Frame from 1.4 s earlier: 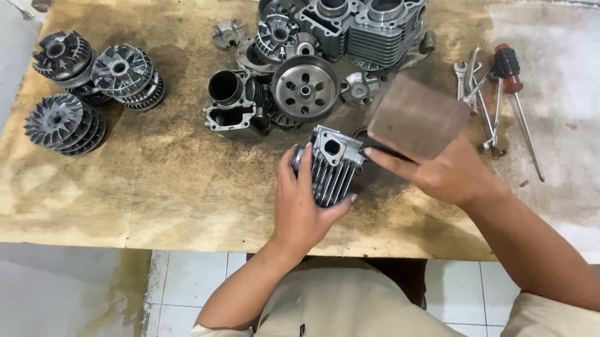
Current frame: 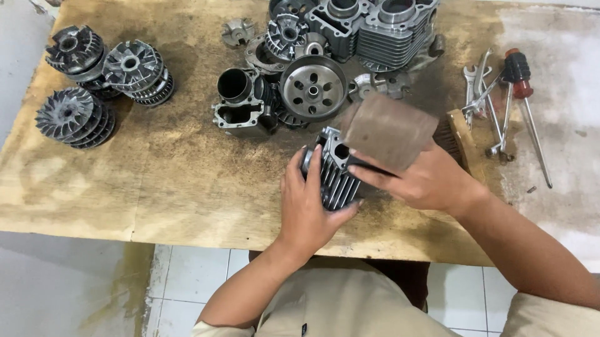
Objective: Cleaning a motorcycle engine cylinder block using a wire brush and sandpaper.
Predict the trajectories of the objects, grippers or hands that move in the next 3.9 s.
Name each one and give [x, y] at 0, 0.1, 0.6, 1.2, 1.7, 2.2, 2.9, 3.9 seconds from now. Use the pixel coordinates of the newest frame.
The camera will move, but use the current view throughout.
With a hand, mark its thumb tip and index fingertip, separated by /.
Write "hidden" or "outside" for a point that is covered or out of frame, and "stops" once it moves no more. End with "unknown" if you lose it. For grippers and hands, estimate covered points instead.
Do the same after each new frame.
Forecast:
finned silver engine cylinder block: [336, 170] [336, 171] [337, 172] [339, 175] [345, 174] [346, 173] [343, 177] [307, 113]
curled brown sandpaper sheet: [387, 134] [392, 132] [388, 129] [383, 110] [410, 91] [384, 114] [385, 117] [419, 120]
left hand: [358, 207]/[319, 148] [359, 206]/[319, 148] [358, 206]/[321, 149] [362, 207]/[323, 151] [365, 208]/[322, 157] [292, 169]/[286, 146] [337, 176]/[316, 155] [268, 112]/[288, 114]
right hand: [385, 170]/[350, 171] [385, 164]/[354, 161] [370, 175]/[337, 167] [362, 165]/[339, 154] [383, 157]/[361, 133] [373, 159]/[372, 139] [378, 166]/[378, 150] [404, 148]/[410, 133]

